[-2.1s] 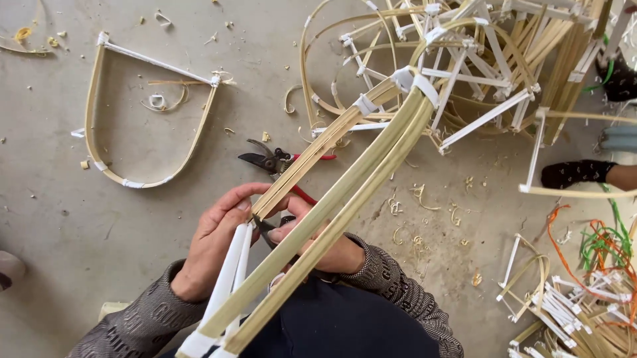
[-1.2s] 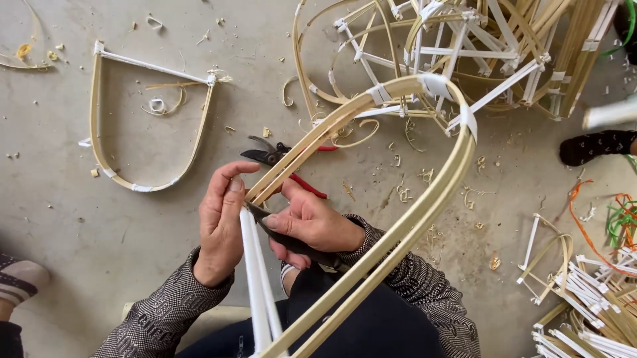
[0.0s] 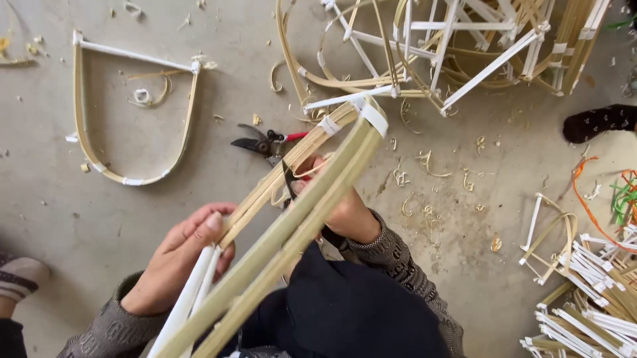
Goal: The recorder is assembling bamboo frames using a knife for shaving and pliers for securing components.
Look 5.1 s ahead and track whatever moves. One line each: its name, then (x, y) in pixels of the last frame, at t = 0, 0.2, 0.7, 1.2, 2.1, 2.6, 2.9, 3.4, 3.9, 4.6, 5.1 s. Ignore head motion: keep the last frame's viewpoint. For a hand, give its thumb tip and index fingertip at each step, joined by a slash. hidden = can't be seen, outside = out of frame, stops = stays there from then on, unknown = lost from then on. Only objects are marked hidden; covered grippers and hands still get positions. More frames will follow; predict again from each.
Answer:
U-shaped bamboo frame with white crossbar: (284, 224) (268, 210) (309, 217) (289, 205) (273, 240) (307, 247) (282, 258) (274, 250) (283, 261) (247, 257) (247, 252)
dark-bladed shaving knife: (297, 194) (317, 220) (275, 241) (267, 226) (303, 214) (282, 246) (296, 234) (288, 218) (280, 245) (300, 243) (294, 236)
left hand: (214, 213)/(240, 205) (231, 218)/(253, 203) (232, 206)/(252, 192) (227, 206)/(247, 191) (236, 232)/(259, 237) (236, 232)/(255, 232) (207, 269)/(224, 272) (238, 230)/(257, 232) (218, 256)/(238, 249) (199, 270)/(210, 266) (240, 233)/(258, 218)
right hand: (302, 195)/(290, 171) (309, 192)/(293, 169) (262, 225)/(250, 200) (259, 218)/(252, 201) (296, 199)/(290, 177) (269, 233)/(260, 215) (284, 224)/(272, 202) (287, 222)/(290, 174) (267, 234)/(259, 238) (287, 224)/(274, 228) (272, 252)/(269, 198)

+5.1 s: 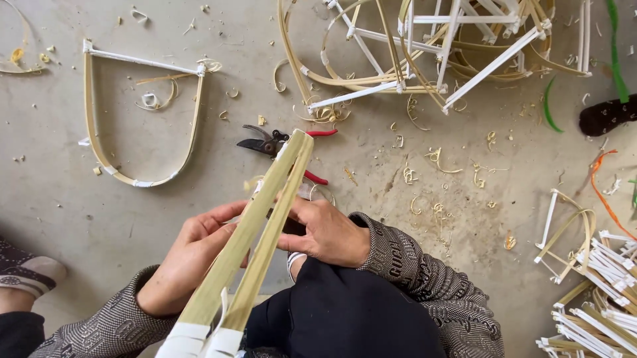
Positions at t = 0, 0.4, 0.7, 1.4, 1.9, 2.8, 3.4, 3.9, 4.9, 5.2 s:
U-shaped bamboo frame with white crossbar: (249, 244) (253, 250) (227, 214) (208, 163) (213, 127) (272, 127) (168, 146) (314, 181) (316, 179) (323, 194)
dark-bladed shaving knife: (292, 228) (275, 221) (275, 199) (362, 167) (352, 168) (313, 173) (375, 171) (299, 209) (286, 214) (286, 226)
left hand: (241, 225)/(260, 210) (242, 221)/(254, 202) (239, 215)/(255, 197) (241, 188)/(242, 162) (135, 173)/(199, 165) (233, 173)/(247, 137) (231, 188)/(237, 153) (232, 194)/(253, 174) (229, 194)/(243, 191) (238, 200)/(248, 199)
right hand: (271, 245)/(267, 189) (270, 226)/(259, 197) (267, 213)/(260, 190) (356, 176)/(370, 153) (304, 135)/(299, 123) (303, 262)/(316, 224) (370, 166)/(382, 159) (287, 190)/(268, 165) (277, 201)/(264, 165) (265, 210)/(253, 182)

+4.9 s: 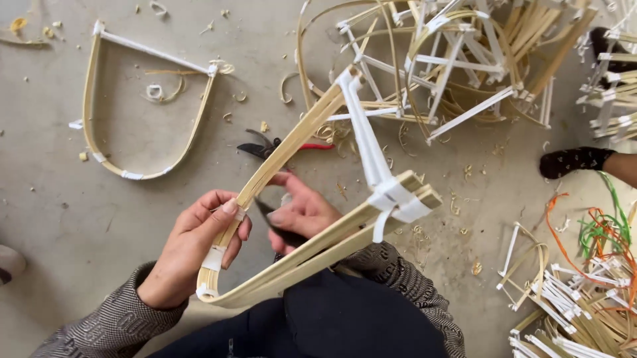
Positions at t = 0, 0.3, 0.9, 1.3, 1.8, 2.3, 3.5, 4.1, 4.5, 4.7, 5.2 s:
U-shaped bamboo frame with white crossbar: (314, 199) (318, 213) (304, 238) (285, 209) (285, 223) (245, 198) (299, 246) (291, 240) (281, 263) (278, 260) (296, 261)
dark-bladed shaving knife: (284, 229) (283, 239) (287, 231) (268, 235) (291, 222) (302, 237) (290, 240) (285, 235) (290, 238) (292, 230) (286, 239)
left hand: (230, 204)/(243, 203) (237, 212)/(245, 213) (217, 239)/(223, 241) (228, 234)/(235, 233) (223, 246)/(228, 239) (249, 218)/(267, 211) (236, 237)/(255, 232) (232, 227)/(250, 221) (209, 258)/(219, 254) (214, 254)/(227, 252) (240, 230)/(256, 222)
right hand: (277, 215)/(265, 182) (264, 222)/(253, 196) (279, 210)/(266, 203) (263, 229)/(257, 201) (291, 220)/(277, 188) (290, 215)/(274, 202) (278, 227)/(266, 214) (274, 225)/(262, 193) (283, 224)/(268, 207) (283, 217)/(268, 199) (277, 227)/(263, 208)

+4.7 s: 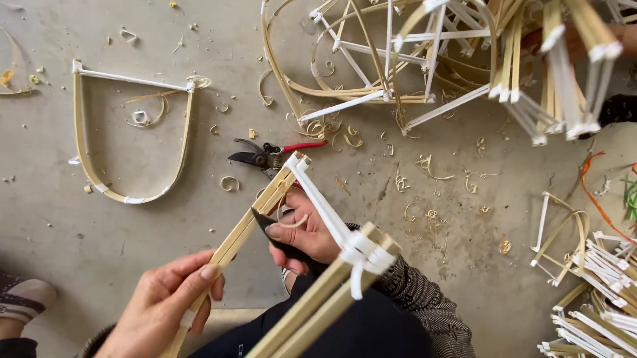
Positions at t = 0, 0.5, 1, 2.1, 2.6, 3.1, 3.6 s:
U-shaped bamboo frame with white crossbar: (279, 268) (294, 272) (274, 287) (256, 260) (235, 149) (103, 142) (119, 308)
dark-bladed shaving knife: (284, 243) (279, 252) (295, 257) (279, 216) (271, 189) (311, 181) (347, 234)
left hand: (210, 270)/(227, 263) (232, 246)/(250, 234) (209, 289)/(227, 270) (210, 257)/(224, 247) (225, 193)/(236, 181) (159, 193)/(163, 181) outside
right hand: (272, 230)/(258, 210) (267, 242)/(254, 220) (280, 240)/(268, 224) (278, 235)/(275, 203) (264, 195)/(246, 158) (298, 171)/(304, 134) (331, 187)/(308, 127)

